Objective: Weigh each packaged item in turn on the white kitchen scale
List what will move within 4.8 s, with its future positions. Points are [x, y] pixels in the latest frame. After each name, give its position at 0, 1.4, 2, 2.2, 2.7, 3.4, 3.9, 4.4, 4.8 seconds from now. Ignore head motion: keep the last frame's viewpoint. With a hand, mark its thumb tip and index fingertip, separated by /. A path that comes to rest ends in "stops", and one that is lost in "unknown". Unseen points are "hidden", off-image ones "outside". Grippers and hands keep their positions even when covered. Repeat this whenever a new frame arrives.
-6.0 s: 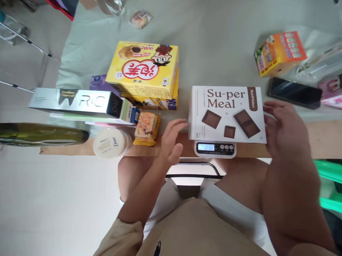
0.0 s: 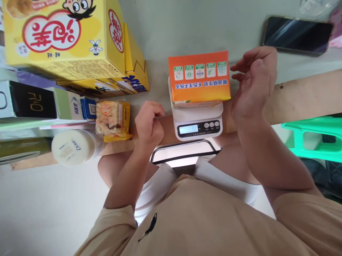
orange soap pack: [199, 80] [199, 79] [156, 105] [139, 105] [145, 109] [139, 111] [136, 106] stops
white kitchen scale: [198, 116] [198, 116] [198, 116] [198, 116] [198, 116] [198, 116] [200, 104] [197, 93] [191, 94]
left hand: [161, 111]/[164, 120] [191, 148]/[173, 83] [212, 192]/[134, 142] [212, 191]/[117, 155] [175, 181]/[132, 137] [193, 174]/[205, 163] [192, 157]/[184, 127] [197, 151]/[184, 115] [188, 139]/[174, 106]
right hand: [250, 66]/[241, 62] [232, 95]/[207, 76] [182, 113]/[157, 83] [155, 119]/[132, 88] [128, 89]/[127, 94] [138, 113]/[139, 100] [231, 92]/[229, 89] [232, 84]/[216, 80] unknown

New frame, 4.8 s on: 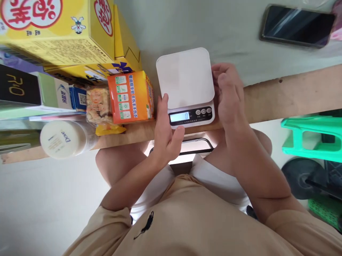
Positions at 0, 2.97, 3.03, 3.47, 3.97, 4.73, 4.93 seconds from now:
white kitchen scale: [186, 87] [188, 105] stops

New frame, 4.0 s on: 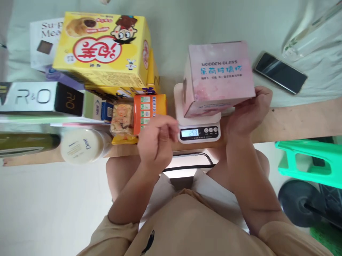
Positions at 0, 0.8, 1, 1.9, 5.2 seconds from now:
pink glass cup box: [218, 78] hidden hidden [153, 14] [149, 16]
left hand: [167, 128]/[184, 133] [238, 155]/[202, 80] [237, 206]/[204, 88] unknown

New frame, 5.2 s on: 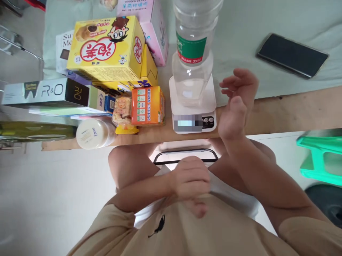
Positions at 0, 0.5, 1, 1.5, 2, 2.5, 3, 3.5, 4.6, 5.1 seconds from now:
orange soap pack: [148, 105] [148, 105] [148, 105] [148, 105] [148, 105] [148, 105] [148, 105] [148, 105] [173, 92] [187, 88]
clear bottle with green label: [193, 51] [193, 51] [193, 51] [198, 47] [203, 42] [228, 40] [160, 16] [149, 27] stops
left hand: [225, 205]/[206, 184] [203, 162]/[201, 168] [193, 149]/[202, 155] [198, 162]/[197, 163] [209, 167]/[201, 168] [226, 166]/[213, 159] [218, 192]/[199, 166] [182, 219]/[192, 200] [128, 111]/[142, 99] [182, 115]/[186, 99]
right hand: [231, 100]/[231, 70] [229, 98]/[230, 78] [222, 99]/[225, 81] unknown

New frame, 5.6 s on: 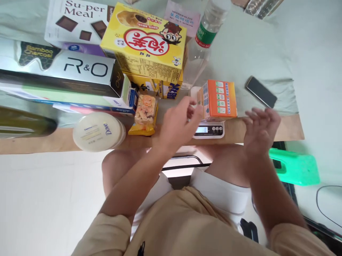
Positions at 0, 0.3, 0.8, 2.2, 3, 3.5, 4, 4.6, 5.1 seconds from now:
orange soap pack: [218, 100] [218, 100] [218, 100] [306, 119] [302, 124] stops
clear-wrapped pastry snack: [145, 110] [145, 110] [145, 110] [145, 110] [145, 110] [146, 117] [191, 109] [214, 102] [214, 104]
left hand: [203, 104]/[198, 110] [186, 104]/[191, 113] [204, 108]/[198, 124] [205, 113]/[202, 123] [208, 128]/[204, 145] [202, 140]/[200, 142] [197, 117]/[195, 110] [226, 128]/[225, 114] [198, 115]/[193, 97]
right hand: [255, 132]/[259, 109] [253, 140]/[256, 122] [220, 103]/[236, 85] [308, 119]/[321, 115] unknown

